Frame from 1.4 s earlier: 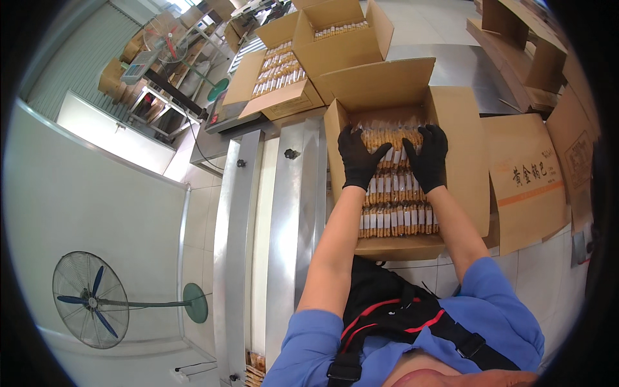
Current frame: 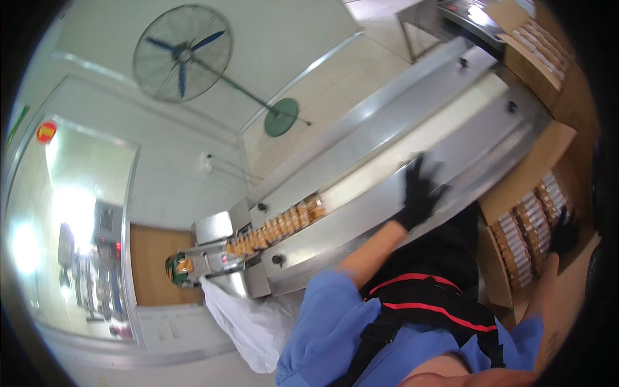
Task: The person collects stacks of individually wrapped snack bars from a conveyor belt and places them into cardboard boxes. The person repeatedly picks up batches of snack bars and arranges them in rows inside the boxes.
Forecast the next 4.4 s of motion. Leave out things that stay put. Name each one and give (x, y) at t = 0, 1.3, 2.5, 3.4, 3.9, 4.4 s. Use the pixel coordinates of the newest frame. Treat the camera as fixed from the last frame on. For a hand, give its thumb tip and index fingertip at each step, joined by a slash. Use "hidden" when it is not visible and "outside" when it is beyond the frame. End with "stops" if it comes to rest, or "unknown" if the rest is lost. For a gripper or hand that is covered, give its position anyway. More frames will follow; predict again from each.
stack of wrapped snack bars: (279, 227) (320, 202) (338, 217) (367, 208) (586, 208) hidden
left hand: (445, 189)/(437, 163) (322, 227)/(284, 211) (328, 217)/(300, 210) (350, 226)/(319, 211) (549, 189)/(550, 147) (572, 177)/(570, 138)
right hand: (567, 224)/(568, 203) (343, 183)/(354, 157) (356, 205)/(370, 167) (390, 222)/(399, 194) (563, 227)/(585, 228) (580, 198)/(596, 207)

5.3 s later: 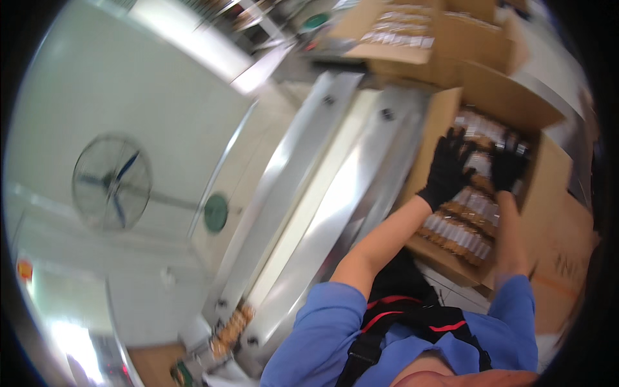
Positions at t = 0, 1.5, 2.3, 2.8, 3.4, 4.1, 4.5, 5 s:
stack of wrapped snack bars: (489, 134) (488, 148) stops
stack of wrapped snack bars: (232, 329) (255, 295) (246, 289) (265, 298) (261, 298) (455, 253) stops
left hand: (469, 169)/(468, 141) (230, 316)/(235, 314) (257, 299)/(231, 299) (273, 297)/(247, 294) (272, 294)/(242, 294) (446, 253)/(419, 206) (453, 244)/(439, 199) (436, 219)/(439, 214)
right hand: (496, 150)/(504, 132) (284, 250)/(281, 234) (269, 285)/(260, 250) (276, 281)/(273, 239) (279, 278)/(276, 234) (474, 260)/(503, 249) (469, 257)/(498, 239) (425, 233)/(440, 201)

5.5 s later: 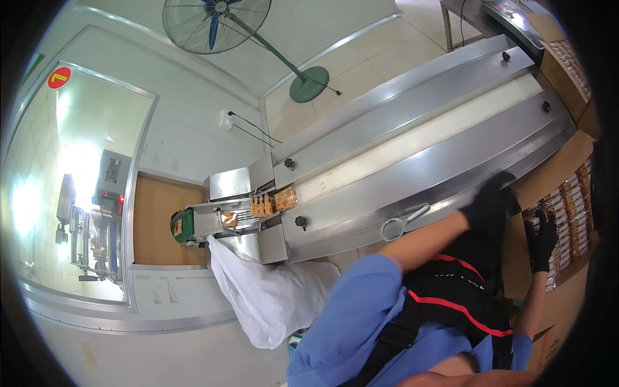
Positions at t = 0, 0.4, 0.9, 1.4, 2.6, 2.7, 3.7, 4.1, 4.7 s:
small bunch of wrapped snack bars: (285, 198) (290, 194) (328, 167) (537, 201) hidden hidden hidden hidden hidden
left hand: (511, 195)/(512, 181) (306, 193)/(285, 189) (320, 168)/(325, 160) (527, 198)/(539, 174) (466, 198)/(460, 169) (444, 188)/(432, 161) (262, 222)/(252, 229) stops
right hand: (533, 224)/(543, 210) (535, 220)/(545, 207) (532, 224)/(544, 211) (526, 224)/(542, 210) (544, 205)/(547, 204) (544, 203)/(548, 201) (454, 131)/(462, 134) stops

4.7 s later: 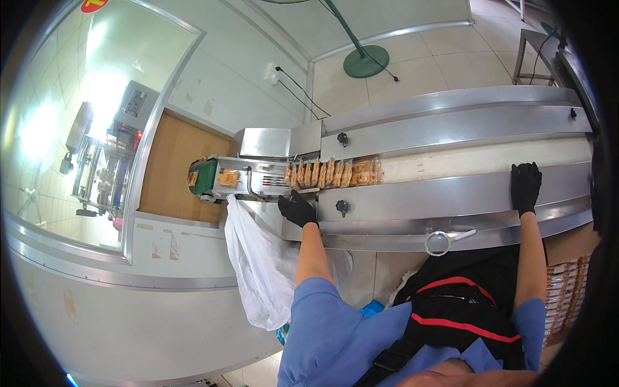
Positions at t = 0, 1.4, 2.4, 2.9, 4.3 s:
stack of wrapped snack bars: (332, 173) (332, 173) (438, 156) (431, 156) (448, 144)
single wrapped snack bar: (368, 171) (368, 171) (493, 132) (482, 135) (494, 138)
left hand: (294, 192)/(280, 196) (285, 178)/(279, 180) (408, 179)/(395, 161) (403, 178)/(380, 154) (420, 158)/(378, 135)
right hand: (517, 165)/(522, 173) (517, 169)/(521, 172) (476, 155)/(484, 134) (461, 157)/(469, 135) (469, 160)/(490, 127)

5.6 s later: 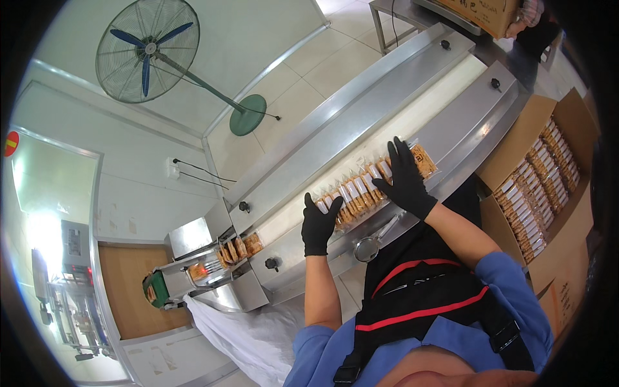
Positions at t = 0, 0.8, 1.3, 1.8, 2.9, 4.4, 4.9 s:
stack of wrapped snack bars: (359, 192) (351, 191) (369, 191) (549, 197) (533, 200) stops
stack of wrapped snack bars: (240, 249) (240, 249) (240, 249) (240, 249) (240, 249) (240, 249) (260, 232)
left hand: (341, 201)/(306, 195) (341, 218)/(289, 212) (356, 218)/(314, 206) (534, 194)/(537, 151) (541, 185)/(536, 180) (236, 259)/(215, 269) (243, 252)/(231, 251)
right hand: (376, 181)/(387, 147) (380, 197)/(398, 155) (397, 200)/(417, 156) (547, 219)/(569, 223) (544, 196)/(548, 198) (365, 182)/(368, 169) (355, 176)/(359, 161)

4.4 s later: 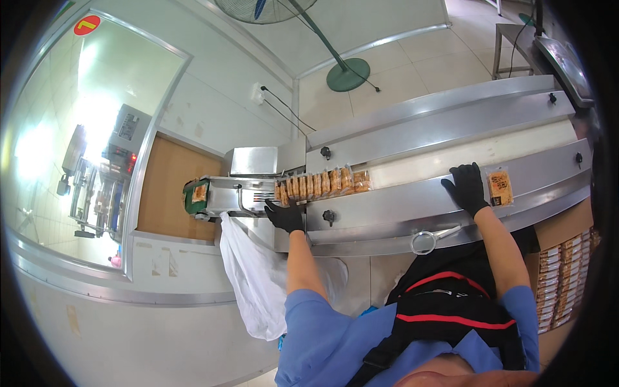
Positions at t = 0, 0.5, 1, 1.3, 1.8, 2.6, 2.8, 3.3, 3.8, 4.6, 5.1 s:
single wrapped snack bar: (499, 188) (499, 188) (499, 188) (499, 188) (499, 188) (503, 178) (496, 181) (507, 180) (531, 196) hidden hidden
stack of wrapped snack bars: (322, 184) (329, 183) (419, 162) (404, 161) (425, 176) (457, 184) (458, 185) (462, 177) (493, 189) (584, 261) (579, 269)
left hand: (291, 199)/(265, 200) (299, 196)/(288, 189) (386, 189)/(375, 162) (378, 184)/(365, 166) (392, 174)/(385, 170) (422, 182)/(417, 175) (417, 182)/(419, 173) (431, 191)/(406, 162) (469, 207)/(446, 168) unknown
right hand: (445, 182)/(453, 171) (439, 172)/(447, 161) (465, 151)/(464, 140) (428, 167)/(442, 139) (447, 161)/(477, 129) (488, 170)/(510, 159) (493, 170)/(501, 162) (485, 193)/(507, 166) (500, 216)/(537, 192) unknown

